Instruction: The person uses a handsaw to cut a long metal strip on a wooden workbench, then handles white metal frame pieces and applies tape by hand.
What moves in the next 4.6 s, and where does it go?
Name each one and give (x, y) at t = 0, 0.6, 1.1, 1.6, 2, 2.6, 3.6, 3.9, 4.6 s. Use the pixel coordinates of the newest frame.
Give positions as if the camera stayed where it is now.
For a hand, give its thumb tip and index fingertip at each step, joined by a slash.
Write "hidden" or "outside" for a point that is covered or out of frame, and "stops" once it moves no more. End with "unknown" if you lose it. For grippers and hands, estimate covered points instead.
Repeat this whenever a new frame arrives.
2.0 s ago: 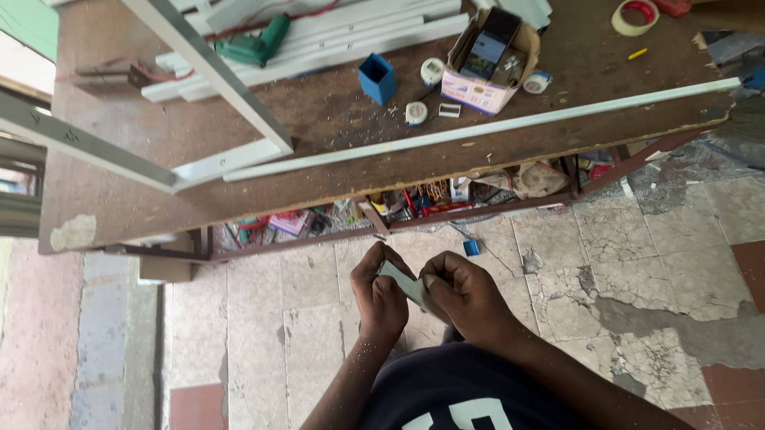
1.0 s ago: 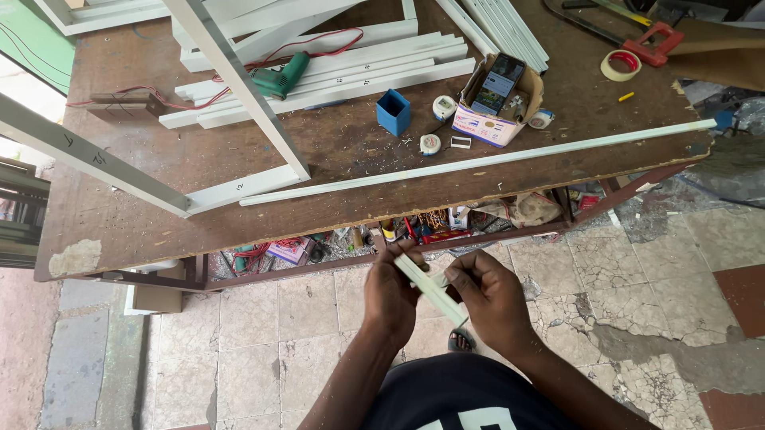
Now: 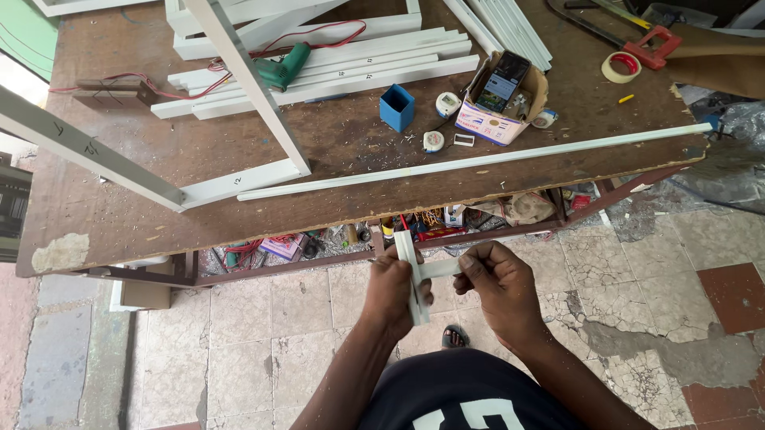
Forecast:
short white metal channel piece: (411, 277) (386, 278) (353, 274) (350, 230) (366, 160) hidden hidden hidden (302, 223)
strip of masking tape: (440, 269) (416, 279) (384, 258) (450, 161) (406, 116) (386, 118) stops
left hand: (412, 265)/(419, 257) (394, 273)/(395, 269) (352, 252)/(350, 260) (350, 216)/(352, 211) (361, 203)/(369, 207) (328, 256)/(339, 245) (317, 265)/(321, 257) (302, 272)/(306, 260) (287, 252)/(296, 232)
right hand: (465, 262)/(460, 265) (439, 276)/(437, 280) (423, 251)/(420, 254) (475, 150)/(475, 148) (424, 111)/(423, 115) (361, 160)/(359, 156) (358, 160)/(356, 152) (362, 165)/(358, 163) (306, 222)/(298, 215)

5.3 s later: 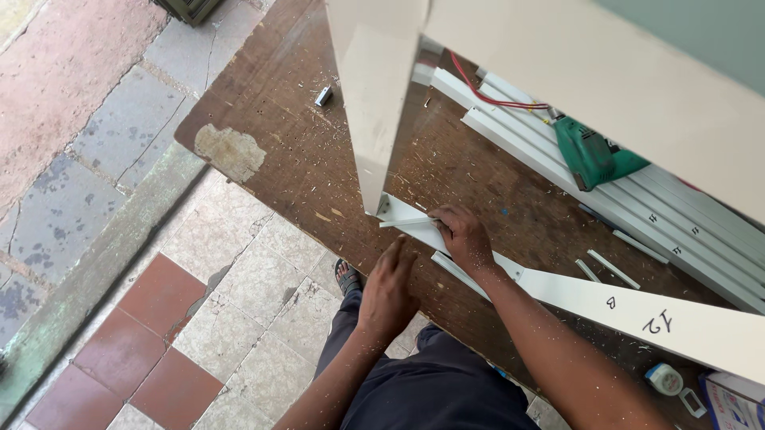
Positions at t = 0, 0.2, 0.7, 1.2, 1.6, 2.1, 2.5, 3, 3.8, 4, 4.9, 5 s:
left hand: (400, 289)/(408, 257) (418, 275)/(420, 231) (411, 272)/(412, 229) (411, 271)/(413, 231) (412, 273)/(415, 233) (412, 273)/(415, 235) (411, 272)/(414, 236) (408, 270)/(411, 228) stops

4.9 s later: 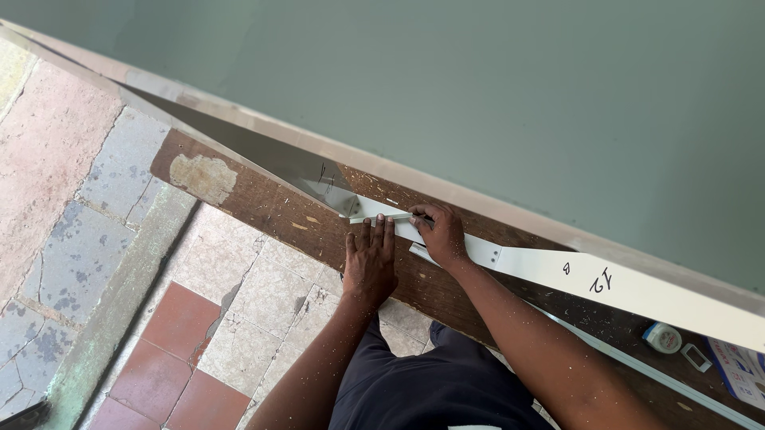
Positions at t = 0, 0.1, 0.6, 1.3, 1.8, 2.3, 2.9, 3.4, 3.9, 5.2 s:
short white metal channel piece: hidden hidden hidden hidden (426, 254) (422, 234) (422, 236) (432, 234) (430, 235) hidden
left hand: (385, 261)/(386, 218) (385, 265)/(386, 220) (383, 264)/(382, 221) (382, 264)/(385, 213) (376, 249)/(388, 215) (380, 247)/(390, 213) (377, 250)/(389, 213) (375, 246)/(387, 213) (376, 247)/(388, 213) (369, 250)/(374, 232)
right hand: (410, 220)/(413, 213) (410, 220)/(413, 211) (502, 288)/(504, 279) (583, 271)/(589, 265) (433, 259)/(426, 249) (435, 239)/(425, 228) (432, 241)/(424, 229) (425, 277)/(427, 262) (437, 242)/(436, 231) (616, 250)/(627, 245)

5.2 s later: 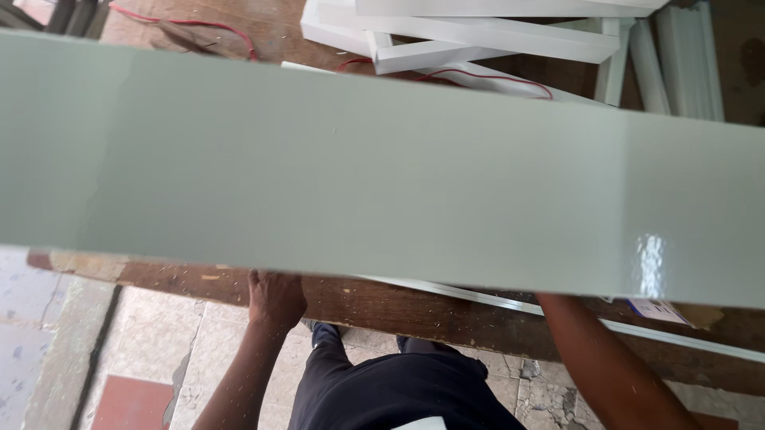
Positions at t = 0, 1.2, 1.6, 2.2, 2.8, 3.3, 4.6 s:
left hand: (290, 285)/(293, 267) (300, 277)/(304, 241) stops
right hand: (510, 234)/(518, 227) (386, 274)/(382, 266) (385, 271)/(383, 263) (387, 269)/(381, 259) (390, 268)/(383, 258) (388, 267)/(383, 257) (384, 265)/(382, 259)

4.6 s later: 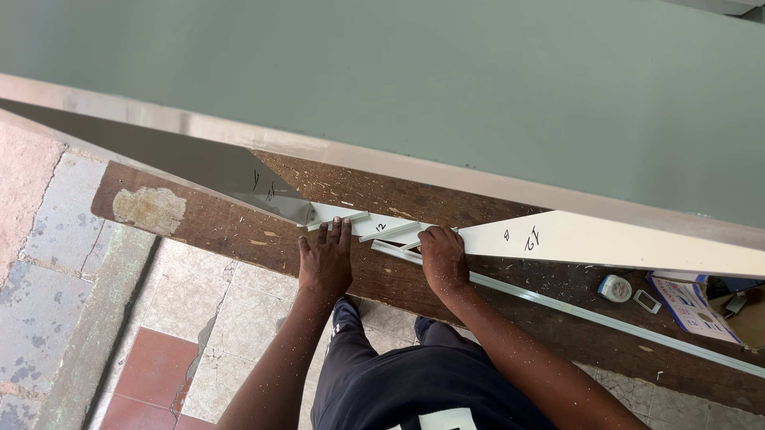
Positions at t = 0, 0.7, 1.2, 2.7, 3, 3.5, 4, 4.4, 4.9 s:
right hand: (424, 247)/(421, 240) (421, 248)/(420, 236) (423, 247)/(422, 237) (389, 272)/(390, 264) (364, 227)/(361, 214) stops

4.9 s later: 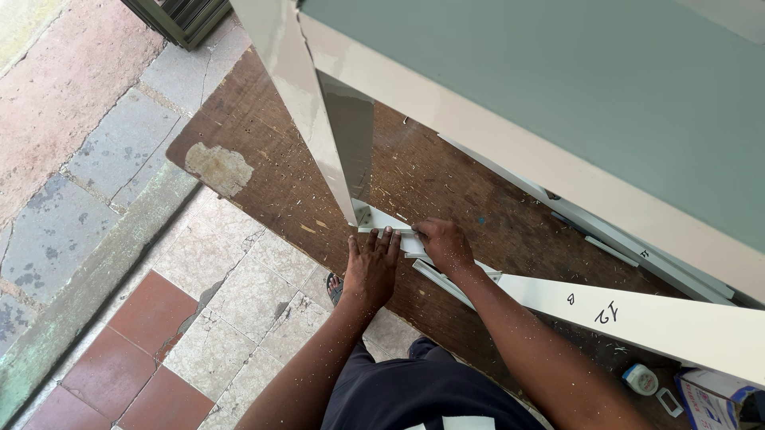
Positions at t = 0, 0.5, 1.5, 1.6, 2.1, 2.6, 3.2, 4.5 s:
left hand: (391, 264)/(394, 232) (392, 266)/(395, 231) (389, 267)/(395, 232) (388, 267)/(395, 232) (388, 267)/(396, 233) (389, 267)/(398, 232) (392, 275)/(401, 236) (355, 320)/(359, 287)
right hand: (416, 234)/(415, 231) (421, 237)/(420, 224) (448, 250)/(450, 233) (450, 274)/(453, 259) (431, 306)/(431, 294) (426, 235)/(428, 222) (422, 234)/(420, 230) (421, 237)/(421, 222)

